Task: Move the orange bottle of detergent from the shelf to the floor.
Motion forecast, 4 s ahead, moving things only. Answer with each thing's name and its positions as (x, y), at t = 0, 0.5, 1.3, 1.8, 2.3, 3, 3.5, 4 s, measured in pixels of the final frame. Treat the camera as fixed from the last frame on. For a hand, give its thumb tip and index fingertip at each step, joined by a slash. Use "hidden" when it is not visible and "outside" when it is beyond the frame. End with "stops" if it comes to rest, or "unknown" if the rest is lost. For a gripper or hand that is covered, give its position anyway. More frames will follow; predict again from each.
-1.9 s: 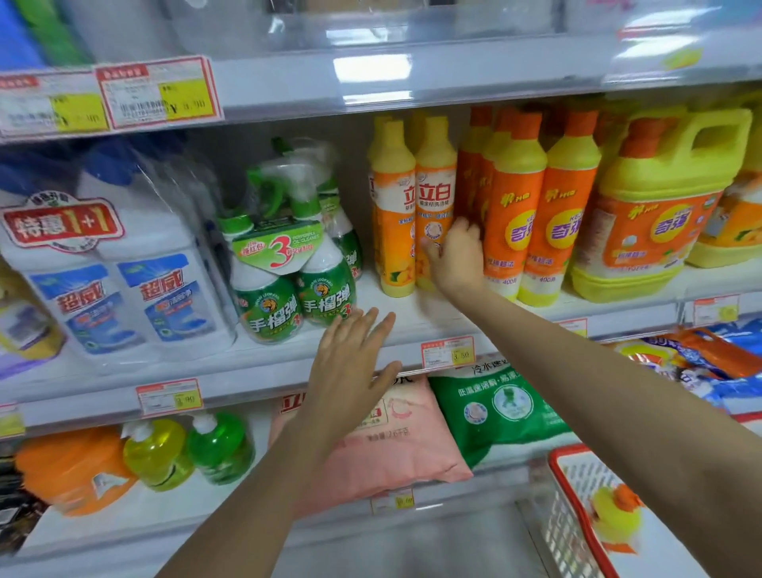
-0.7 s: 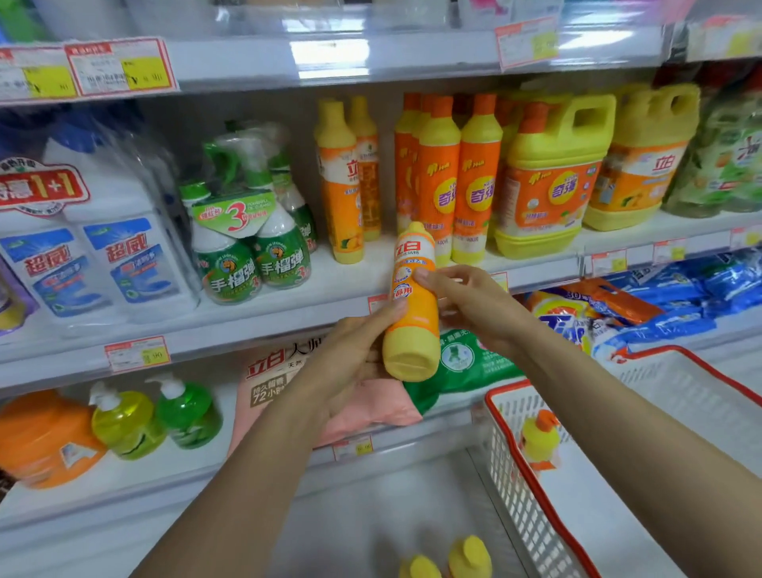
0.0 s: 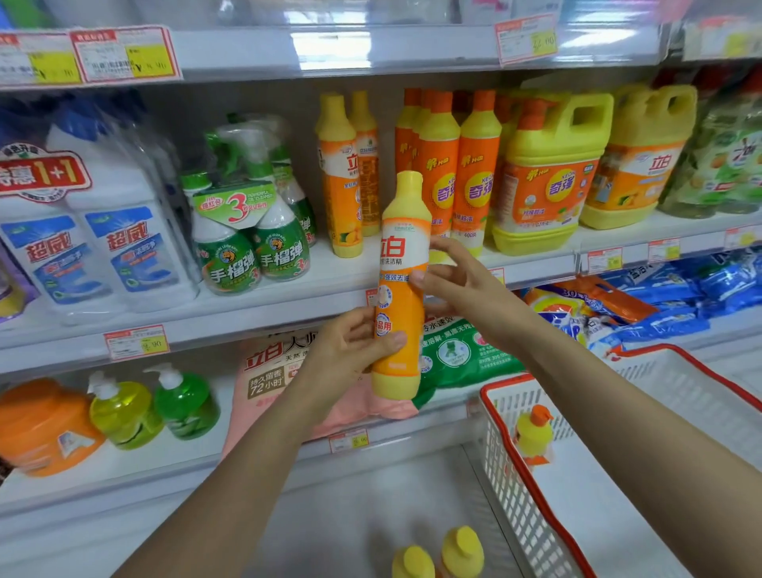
slim orange detergent bottle with yellow cap: (401, 288) (398, 312) (398, 326) (416, 375) (443, 504) (441, 511) stops
slim orange detergent bottle with yellow cap: (341, 179) (341, 179) (341, 179) (341, 179) (341, 179) (341, 179) (342, 178) (366, 191)
left hand: (404, 338)/(397, 312) (399, 342)/(404, 324) (413, 359)/(388, 316) (422, 408)/(412, 371) (421, 511)/(431, 487) (353, 338)/(365, 319) (334, 325)/(340, 270) (325, 266)/(319, 244)
right hand: (412, 275)/(412, 250) (404, 301)/(406, 276) (386, 335)/(407, 305) (412, 327)/(419, 319) (434, 486)/(439, 469) (403, 379)/(403, 375) (337, 218)/(360, 201) (348, 207)/(362, 223)

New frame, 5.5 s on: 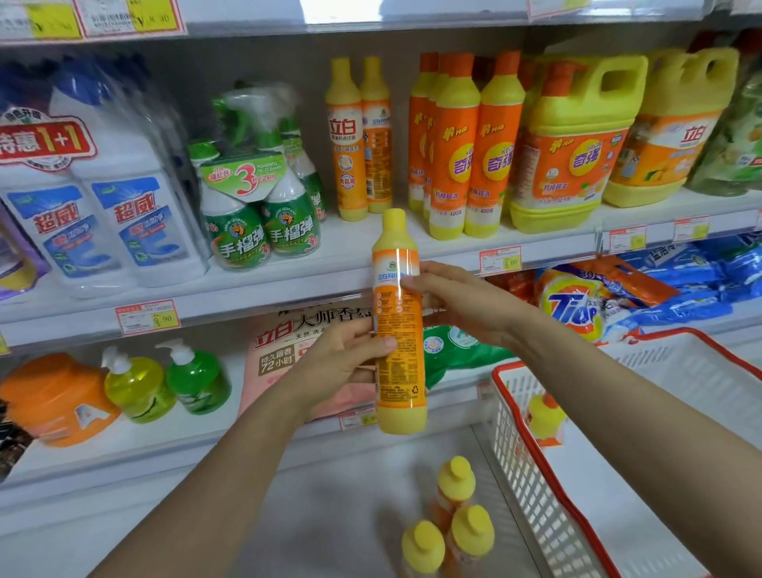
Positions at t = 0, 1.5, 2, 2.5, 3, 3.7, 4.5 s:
slim orange detergent bottle with yellow cap: (399, 324) (398, 490) (403, 502) stops
slim orange detergent bottle with yellow cap: (376, 135) (376, 135) (376, 135) (376, 135) (382, 138) (381, 154) (426, 266)
left hand: (398, 346)/(407, 333) (407, 481)/(404, 465) (396, 492)/(402, 453) (350, 295)/(346, 243) (347, 296)/(343, 240) (350, 280)/(338, 232) (423, 304)/(413, 280)
right hand: (397, 280)/(390, 285) (453, 489)/(442, 464) (435, 435)/(426, 417) (364, 198)/(377, 178) (377, 181)/(400, 171) (369, 193)/(395, 190) (424, 257)/(429, 250)

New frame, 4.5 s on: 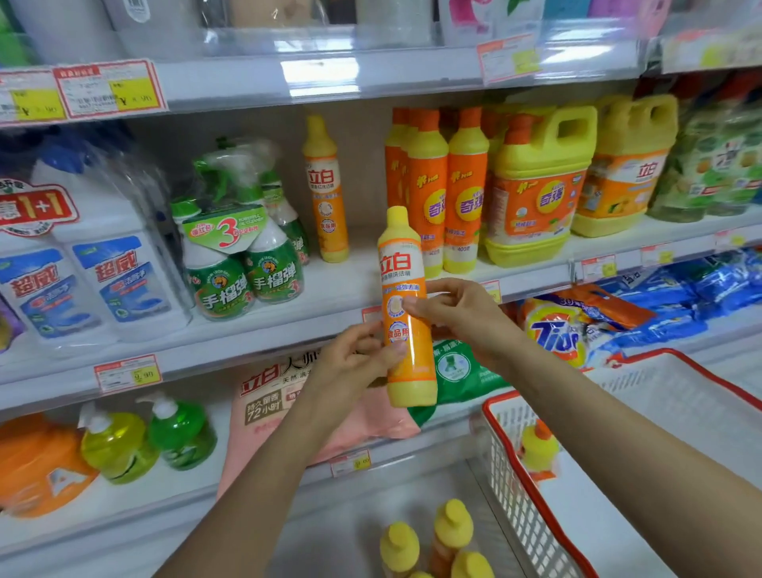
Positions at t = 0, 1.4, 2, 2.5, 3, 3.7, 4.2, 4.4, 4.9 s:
slim orange detergent bottle with yellow cap: (406, 310) (398, 358) (420, 448) (432, 491) stops
slim orange detergent bottle with yellow cap: (325, 189) (325, 189) (325, 189) (325, 189) (325, 189) (332, 195) (347, 263) (335, 304) (394, 365)
left hand: (405, 349)/(395, 324) (412, 384)/(398, 353) (407, 462)/(411, 432) (397, 481)/(408, 463) (322, 323)/(321, 291) (323, 328)/(318, 289) (333, 269)/(337, 270) (353, 300)/(341, 294) (407, 376)/(383, 345)
right hand: (404, 301)/(409, 292) (398, 307)/(404, 296) (410, 424)/(418, 411) (428, 479)/(430, 459) (363, 283)/(363, 286) (319, 238)/(345, 229) (348, 294)/(367, 303) (355, 332)/(368, 328) (379, 302)/(387, 297)

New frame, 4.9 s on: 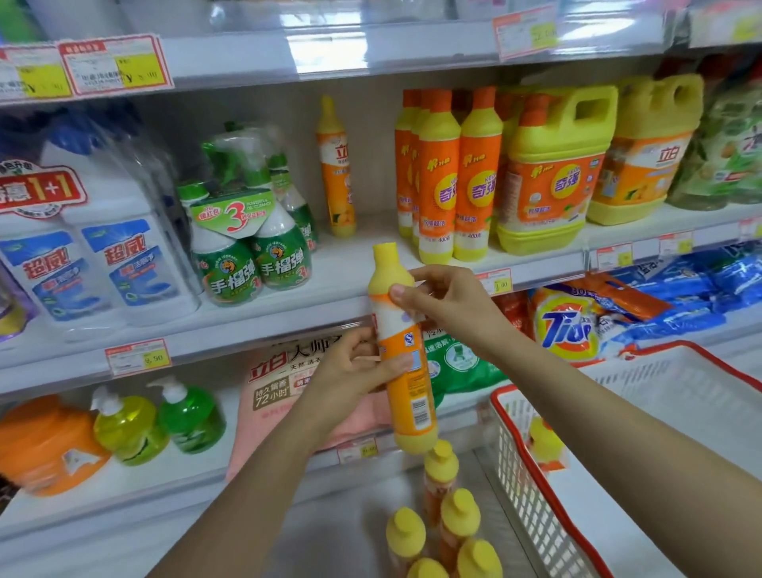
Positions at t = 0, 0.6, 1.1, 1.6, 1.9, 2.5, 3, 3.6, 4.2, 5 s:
slim orange detergent bottle with yellow cap: (402, 350) (394, 343) (384, 360) (375, 430) (390, 472) (395, 491) (384, 500) stops
slim orange detergent bottle with yellow cap: (336, 168) (336, 168) (336, 168) (336, 168) (336, 168) (336, 168) (336, 168) (336, 168) (339, 183) (381, 327)
left hand: (416, 362)/(391, 331) (389, 355)/(398, 344) (395, 359)/(374, 333) (394, 437)/(364, 411) (407, 484)/(383, 452) (389, 491)/(386, 467) (362, 408)/(367, 390) (333, 319)/(313, 271) (331, 316)/(314, 271) (379, 320)/(377, 304)
right hand: (388, 287)/(396, 283) (406, 287)/(394, 282) (386, 315)/(385, 286) (393, 390)/(380, 365) (435, 466)/(425, 446) (436, 467)/(427, 452) (399, 356)/(390, 351) (332, 204)/(359, 190) (328, 215)/(357, 211) (409, 264)/(394, 280)

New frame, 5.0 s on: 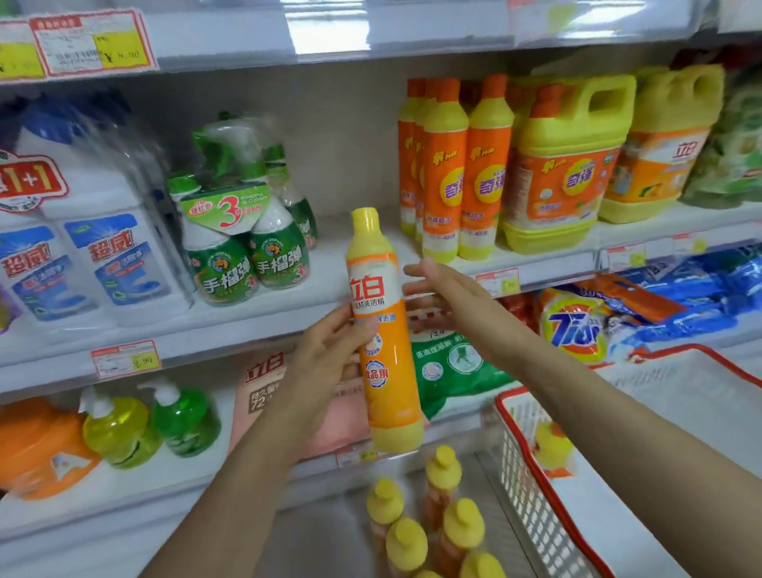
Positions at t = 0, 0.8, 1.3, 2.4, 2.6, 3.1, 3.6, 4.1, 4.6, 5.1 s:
slim orange detergent bottle with yellow cap: (441, 483) (441, 483) (441, 483) (441, 483) (441, 483) (441, 483) (438, 483) (443, 406) (413, 181) (386, 186)
slim orange detergent bottle with yellow cap: (385, 510) (385, 510) (385, 510) hidden hidden (378, 505) (385, 509) (372, 439) (319, 207) (325, 188)
slim orange detergent bottle with yellow cap: (383, 331) (403, 346) (386, 235) (330, 162) (329, 164) (327, 161) (327, 161) (327, 161) (327, 161) hidden
left hand: (382, 324)/(379, 307) (414, 390)/(401, 355) (366, 299)/(338, 267) (338, 312)/(321, 272) (335, 308)/(318, 268) (374, 503)/(387, 465) (396, 534)/(394, 476) (384, 450)/(367, 405) (336, 191)/(295, 154) (334, 161)/(303, 136)
right hand: (415, 264)/(398, 281) (424, 273)/(412, 266) (370, 270)/(388, 242) (323, 192)/(344, 160) (318, 191)/(353, 160) (430, 448)/(417, 433) (440, 495)/(428, 452) (439, 403)/(443, 366) (406, 146)/(423, 136) (370, 132)/(402, 108)

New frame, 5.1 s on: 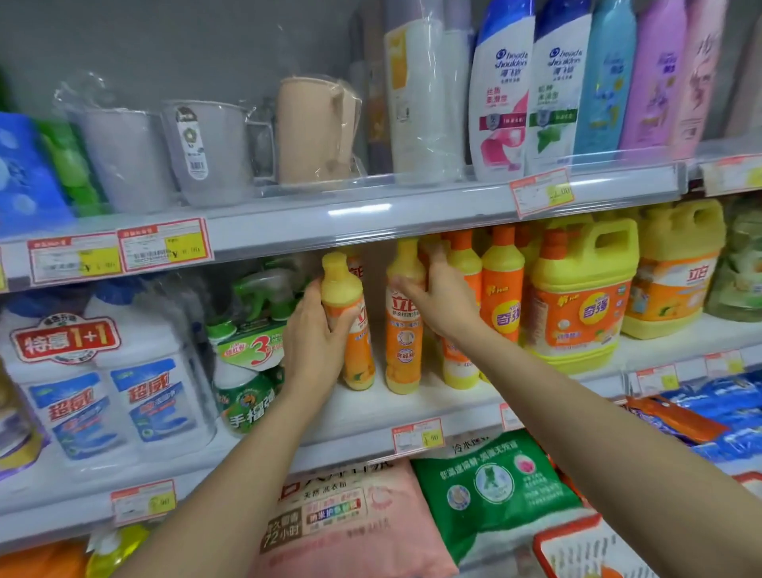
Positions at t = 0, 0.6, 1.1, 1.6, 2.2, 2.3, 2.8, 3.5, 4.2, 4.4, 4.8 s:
slim orange detergent bottle with yellow cap: outside outside outside outside outside outside outside (420, 325) (403, 318) (402, 315) (402, 307)
slim orange detergent bottle with yellow cap: outside outside outside outside outside outside outside (338, 337) (365, 325) (364, 322) (362, 312)
slim orange detergent bottle with yellow cap: (405, 316) (396, 315) (397, 304) (395, 294) (395, 294) (395, 294) (395, 294) (395, 294) hidden hidden hidden
slim orange detergent bottle with yellow cap: (348, 322) (359, 316) (360, 309) (360, 301) (360, 301) (360, 301) (360, 301) (360, 301) hidden hidden hidden
left hand: (357, 304)/(329, 280) (377, 332)/(338, 308) (376, 361)/(341, 332) outside outside outside outside/(385, 565) (342, 335)/(319, 291) (372, 301)/(345, 278) (377, 331)/(330, 292) outside
right hand: (390, 276)/(418, 251) (391, 371)/(413, 340) (388, 359)/(413, 328) outside outside outside outside/(473, 562) (411, 305)/(426, 276) (400, 340)/(418, 296) (404, 360)/(429, 308) outside

